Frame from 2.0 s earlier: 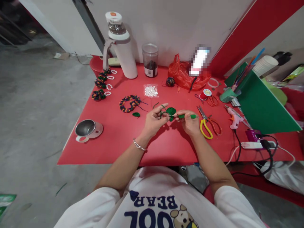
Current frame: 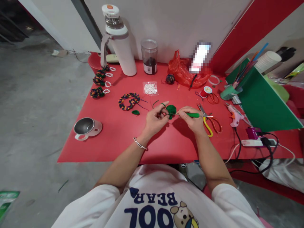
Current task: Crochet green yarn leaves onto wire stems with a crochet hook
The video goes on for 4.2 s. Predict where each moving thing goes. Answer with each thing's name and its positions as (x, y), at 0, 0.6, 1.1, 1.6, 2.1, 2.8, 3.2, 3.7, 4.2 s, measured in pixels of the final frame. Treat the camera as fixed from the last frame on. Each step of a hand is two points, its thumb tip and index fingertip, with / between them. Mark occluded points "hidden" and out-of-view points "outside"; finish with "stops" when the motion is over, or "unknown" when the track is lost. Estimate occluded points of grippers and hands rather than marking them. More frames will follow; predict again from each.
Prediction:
green-handled crochet hook: (190, 115) (189, 115) (186, 117) (182, 125) (182, 125) (181, 125) (179, 127) stops
left hand: (170, 117)/(169, 103) (169, 118)/(171, 108) (169, 116)/(169, 104) (170, 115)/(165, 100) (170, 114)/(164, 99) (170, 116)/(168, 102) (167, 116)/(165, 100) (165, 115)/(164, 100) (164, 114)/(164, 99)
right hand: (179, 112)/(177, 115) (178, 112)/(177, 115) (175, 114)/(173, 116) (170, 120)/(168, 117) (170, 119)/(168, 116) (169, 121)/(167, 117) (170, 119)/(165, 117) (169, 120)/(165, 119) (168, 121)/(164, 120)

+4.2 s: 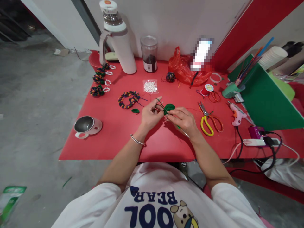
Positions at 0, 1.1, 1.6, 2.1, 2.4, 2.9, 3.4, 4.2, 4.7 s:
green-handled crochet hook: (179, 127) (184, 121) (186, 115) (185, 115) (184, 115) (184, 115) (187, 114) stops
left hand: (163, 113)/(164, 98) (160, 114)/(165, 101) (166, 114)/(168, 101) (169, 115)/(169, 102) stops
right hand: (168, 119)/(164, 118) (170, 120)/(168, 119) (176, 115)/(172, 114) (174, 114)/(172, 111) (174, 113)/(172, 111) (174, 113)/(172, 111) (178, 111)/(173, 112) (177, 111)/(173, 111) (179, 109)/(174, 110)

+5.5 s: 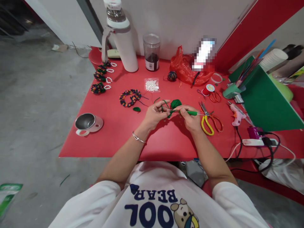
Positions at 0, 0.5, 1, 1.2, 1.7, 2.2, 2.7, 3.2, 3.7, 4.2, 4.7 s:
green-handled crochet hook: (190, 113) (182, 120) (187, 114) (187, 113) (189, 113) (190, 114) (189, 116) (190, 113) (190, 114) (187, 116) (181, 125)
green crochet leaf in progress: (170, 114) (169, 114) (170, 116) (170, 117) (169, 118) (167, 120) (167, 119) (168, 118) (167, 119) (166, 118) (168, 111)
left hand: (171, 114)/(169, 101) (171, 112)/(163, 95) (172, 114)/(166, 97) (172, 115)/(167, 98) (171, 117)/(169, 99) (169, 119)/(170, 102) (167, 118)/(168, 101) (169, 118)/(169, 101) (169, 118)/(170, 103) (168, 117)/(167, 101) (169, 110)/(164, 98)
right hand: (180, 108)/(175, 109) (172, 116)/(169, 111) (180, 113)/(173, 111) (182, 111)/(175, 112) (184, 111)/(177, 115) (184, 114)/(178, 118) (181, 115)/(176, 120) (184, 112)/(177, 116) (184, 114)/(178, 119) (178, 115)/(174, 119) (169, 120)/(167, 117)

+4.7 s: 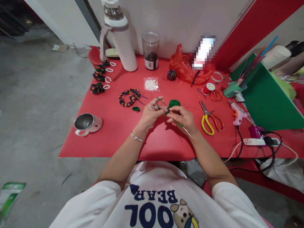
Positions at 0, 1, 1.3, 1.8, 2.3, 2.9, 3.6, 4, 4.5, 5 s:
green-handled crochet hook: (181, 125) (188, 116) (191, 113) (184, 116) (181, 121) (188, 117) (191, 116) (185, 116) (184, 117) (190, 112)
green crochet leaf in progress: (168, 111) (166, 115) (167, 116) (168, 113) (170, 112) (166, 115) (164, 119) (169, 115) (169, 118) (168, 119)
left hand: (169, 110)/(163, 98) (166, 115)/(166, 100) (168, 114)/(168, 100) (170, 112)/(167, 96) (174, 110)/(166, 96) (169, 113)/(169, 101) (168, 117)/(171, 107) (172, 113)/(170, 102) (172, 117)/(173, 107) (169, 119)/(171, 111)
right hand: (169, 119)/(166, 117) (176, 114)/(173, 117) (182, 110)/(177, 114) (173, 115)/(170, 112) (170, 117)/(169, 110) (176, 121)/(172, 114) (182, 121)/(176, 117) (173, 116)/(170, 111) (174, 118)/(170, 113) (184, 113)/(177, 115)

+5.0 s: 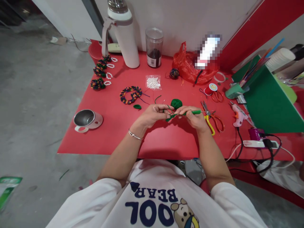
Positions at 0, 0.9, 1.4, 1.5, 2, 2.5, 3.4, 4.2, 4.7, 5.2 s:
green-handled crochet hook: (192, 112) (192, 112) (191, 113) (191, 112) (189, 113) (189, 112) (188, 112) (190, 111) (191, 112) (183, 121)
green crochet leaf in progress: (170, 118) (170, 118) (170, 118) (170, 118) (170, 117) (171, 117) (172, 117) (173, 113) (172, 114) (170, 111)
left hand: (171, 118)/(174, 110) (170, 118)/(173, 110) (171, 119)/(174, 110) (171, 119)/(174, 110) (172, 118)/(173, 110) (174, 116)/(174, 108) (174, 115)/(174, 107) (173, 115)/(173, 107) (172, 114)/(172, 108) (173, 111)/(170, 105)
right hand: (186, 112)/(179, 115) (185, 111)/(179, 114) (183, 112)/(177, 114) (184, 112)/(178, 114) (181, 113)/(175, 113) (182, 111)/(176, 112) (175, 114)/(177, 111) (178, 112)/(180, 111) (177, 114)/(177, 113) (172, 116)/(170, 116)

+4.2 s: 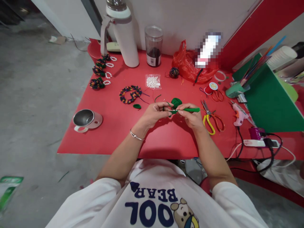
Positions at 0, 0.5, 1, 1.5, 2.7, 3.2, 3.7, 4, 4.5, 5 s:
green-handled crochet hook: (190, 110) (191, 111) (183, 121) (182, 122) (187, 118) (193, 114) (189, 114) (183, 118) (187, 115) (192, 114)
left hand: (173, 114)/(173, 107) (172, 114)/(172, 107) (173, 111)/(170, 104) (172, 109)/(171, 102) (170, 109)/(169, 102) (171, 110)/(171, 104) (175, 109)/(172, 101) (174, 108)/(170, 98) (173, 110)/(171, 100) (171, 111)/(171, 103)
right hand: (178, 112)/(180, 110) (177, 113)/(177, 112) (172, 115)/(170, 116) (173, 114)/(170, 111) (175, 115)/(172, 112) (182, 111)/(177, 111) (179, 111)/(174, 109) (174, 113)/(170, 109) (177, 116)/(172, 110) (181, 116)/(176, 112)

